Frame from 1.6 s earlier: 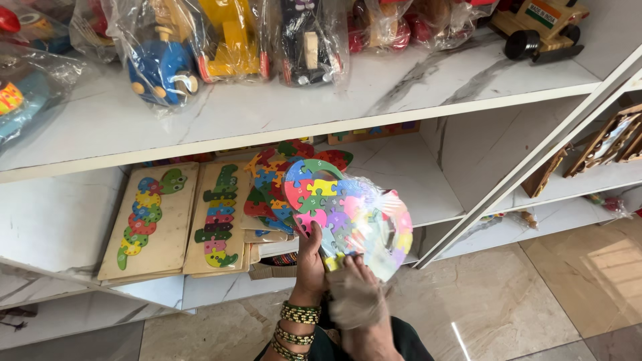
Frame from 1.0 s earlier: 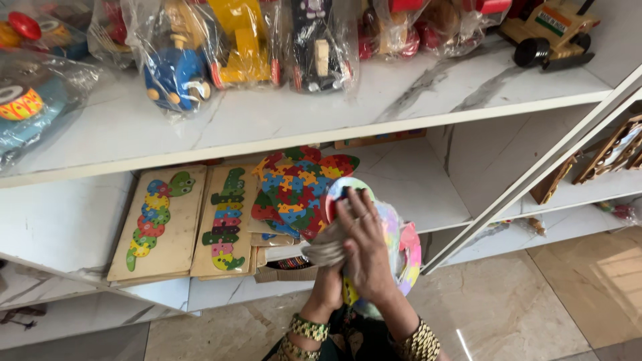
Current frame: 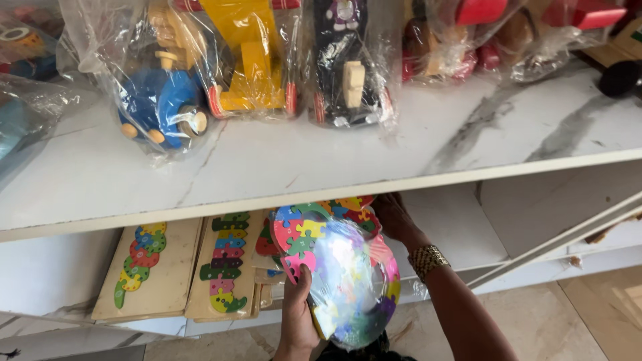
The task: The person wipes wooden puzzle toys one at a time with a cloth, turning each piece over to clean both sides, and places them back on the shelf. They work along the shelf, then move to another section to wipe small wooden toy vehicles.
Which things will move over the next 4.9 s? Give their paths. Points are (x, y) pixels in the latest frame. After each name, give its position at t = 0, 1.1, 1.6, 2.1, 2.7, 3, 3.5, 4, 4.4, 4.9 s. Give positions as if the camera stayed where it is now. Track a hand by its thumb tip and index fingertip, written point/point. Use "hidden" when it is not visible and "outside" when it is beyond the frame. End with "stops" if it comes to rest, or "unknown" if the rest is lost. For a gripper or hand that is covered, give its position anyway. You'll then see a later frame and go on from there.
grey cleaning cloth: hidden (409, 248) (455, 261) (401, 231) (443, 296) (458, 299) (542, 305) (513, 285) (455, 231) (452, 233)
plastic-wrapped dinosaur puzzle: (339, 269) (359, 287) (365, 283) (392, 265) (380, 255) (405, 258) (454, 276) (428, 230) (435, 219) (437, 216)
left hand: (301, 269)/(310, 248) (320, 280)/(329, 258) (328, 269)/(343, 254) (353, 250)/(376, 241) (339, 256)/(352, 240) (355, 269)/(368, 246) (393, 286)/(400, 273) (399, 260)/(396, 249) (421, 261)/(428, 265) (455, 270)/(460, 278)
right hand: (376, 211)/(370, 196) (394, 279)/(398, 268) (434, 259)/(433, 254) (363, 294)/(368, 248) (444, 297)/(430, 286) (462, 304)/(463, 290) (542, 301)/(548, 289) (517, 292)/(518, 278) (426, 239)/(427, 216) (437, 255)/(432, 233)

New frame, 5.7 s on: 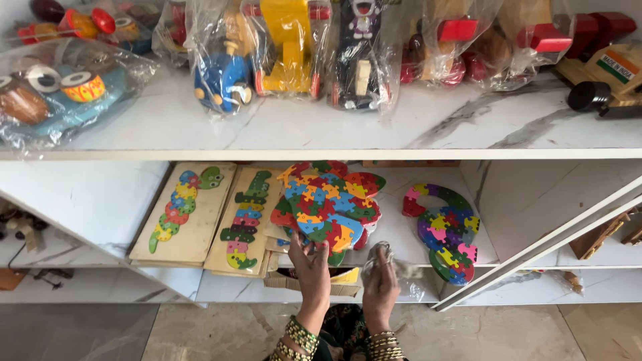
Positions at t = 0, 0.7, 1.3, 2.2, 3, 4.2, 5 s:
grey cleaning cloth: (378, 259) (381, 263) (464, 273) (318, 192) (366, 248) (481, 275) (440, 237)
red, blue and orange bird puzzle: (321, 206) (351, 211) (451, 221) (462, 269) stops
red and green butterfly puzzle: (361, 191) (300, 207) (329, 206) (337, 198) (326, 210) (438, 226) (422, 218)
left hand: (325, 244)/(298, 229) (325, 246)/(308, 227) (328, 256)/(315, 237) (306, 218)/(290, 197) (309, 212)/(292, 192) (306, 227)/(290, 206) (332, 245)/(295, 200)
right hand: (379, 265)/(383, 244) (403, 231)/(397, 227) (497, 249)/(495, 248) (302, 221)/(307, 197) (373, 239)/(368, 230) (479, 247)/(479, 251) (442, 233)/(441, 225)

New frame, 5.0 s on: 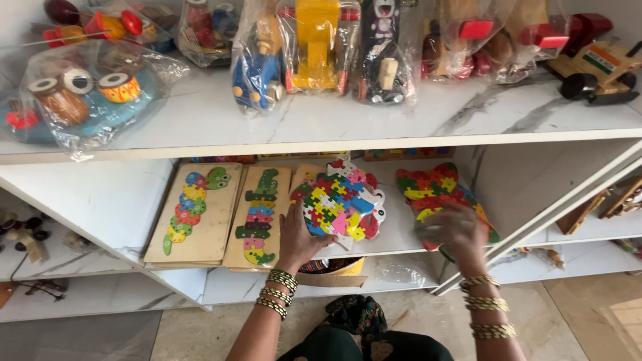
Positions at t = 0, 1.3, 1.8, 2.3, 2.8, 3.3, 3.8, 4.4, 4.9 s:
grey cleaning cloth: (439, 224) (366, 225) (358, 250) (372, 242) (465, 240) (513, 217) (321, 209) (329, 181) (378, 200)
multicoloured cow puzzle: (337, 201) (338, 199) (340, 201) (354, 201) (443, 202) (449, 202) stops
pink crab puzzle: (372, 210) (372, 210) (372, 210) (361, 205) (351, 201) (349, 201) (349, 200) (353, 202) (347, 202)
left hand: (337, 239)/(298, 197) (340, 240)/(300, 202) (341, 236)/(299, 203) (331, 226)/(306, 200) (333, 235)/(311, 205) (346, 245)/(318, 204) (344, 241)/(322, 210) (347, 251)/(324, 215) (347, 247)/(325, 212)
right hand: (441, 220)/(439, 213) (342, 243)/(358, 219) (356, 229)/(363, 226) (372, 222)/(374, 215) (466, 213)/(466, 206) (500, 218)/(504, 211) (322, 242)/(320, 208) (316, 205)/(317, 180) (355, 217)/(370, 193)

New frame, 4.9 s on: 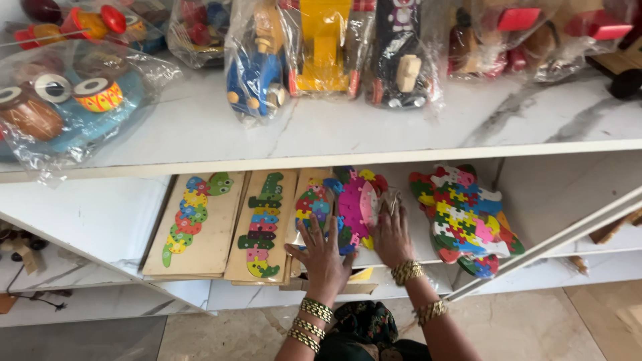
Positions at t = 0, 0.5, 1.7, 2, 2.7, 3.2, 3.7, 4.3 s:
grey cleaning cloth: (389, 204) (460, 219) (456, 217) (466, 220) (516, 236) (506, 233) (512, 237) (496, 252)
pink crab puzzle: (356, 208) (359, 205) (391, 214) (388, 209) (459, 201) (457, 206) (452, 205) (450, 201)
small dolphin puzzle board: (314, 202) (314, 202) (353, 206) (348, 206) stops
left hand: (356, 253)/(333, 216) (364, 247)/(324, 213) (393, 253)/(374, 216) (389, 248)/(362, 210) (462, 237)/(440, 195) (454, 233)/(431, 223) (445, 232)/(437, 224) (446, 229)/(413, 202)
right hand: (365, 221)/(381, 196) (430, 242)/(451, 219) (433, 246)/(447, 212) (462, 234)/(468, 224) (510, 242)/(521, 236) (497, 240)/(505, 236) (511, 244)/(519, 239) (489, 254)/(486, 249)

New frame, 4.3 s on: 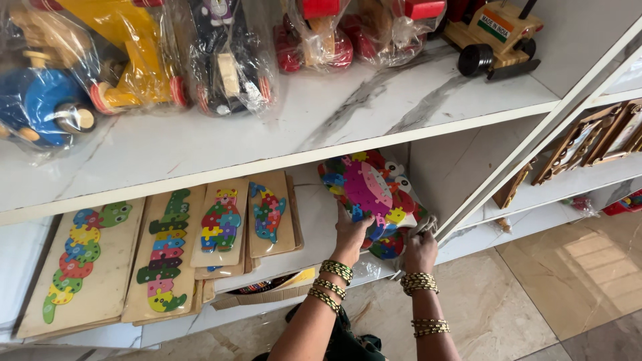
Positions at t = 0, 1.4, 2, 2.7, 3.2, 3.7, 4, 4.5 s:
grey cleaning cloth: (425, 229) (320, 202) (316, 208) (244, 248) (338, 227) (343, 231) (335, 238) (339, 232)
pink crab puzzle: (370, 190) (357, 197) stops
small dolphin puzzle board: (269, 213) (270, 210) (252, 223) stops
small bear puzzle board: (221, 222) (216, 225) (194, 232) stops
left hand: (373, 216)/(341, 194) (296, 234)/(278, 213) (229, 258)/(188, 240) (229, 259)/(192, 241) (226, 257)/(189, 238) (224, 257)/(186, 238) stops
right hand: (418, 233)/(416, 228) (319, 222)/(315, 208) (316, 209)/(311, 196) (255, 252)/(242, 249) (316, 245)/(326, 223) (330, 246)/(337, 225) (319, 256)/(325, 239) (324, 252)/(331, 241)

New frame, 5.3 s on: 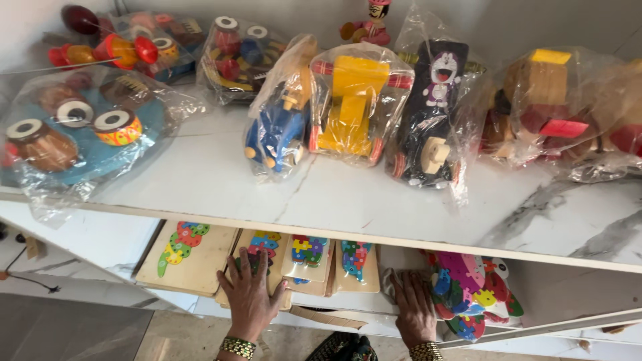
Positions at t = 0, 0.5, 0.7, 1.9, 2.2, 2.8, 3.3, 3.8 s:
grey cleaning cloth: (399, 282) (406, 267) (400, 275) (392, 291) (322, 264) (396, 273) (407, 278) (371, 279)
left hand: (286, 280)/(262, 249) (293, 263)/(267, 230) (292, 259)/(267, 226) (328, 314)/(319, 285) (330, 289)/(317, 262) (309, 312)/(308, 269) (312, 291)/(312, 264) (305, 305)/(311, 270)
right hand: (411, 305)/(396, 275) (407, 288)/(396, 256) (379, 298)/(388, 265) (396, 299)/(391, 274) (314, 286)/(316, 269) (387, 297)/(383, 278) (404, 296)/(398, 279) (379, 297)/(360, 284)

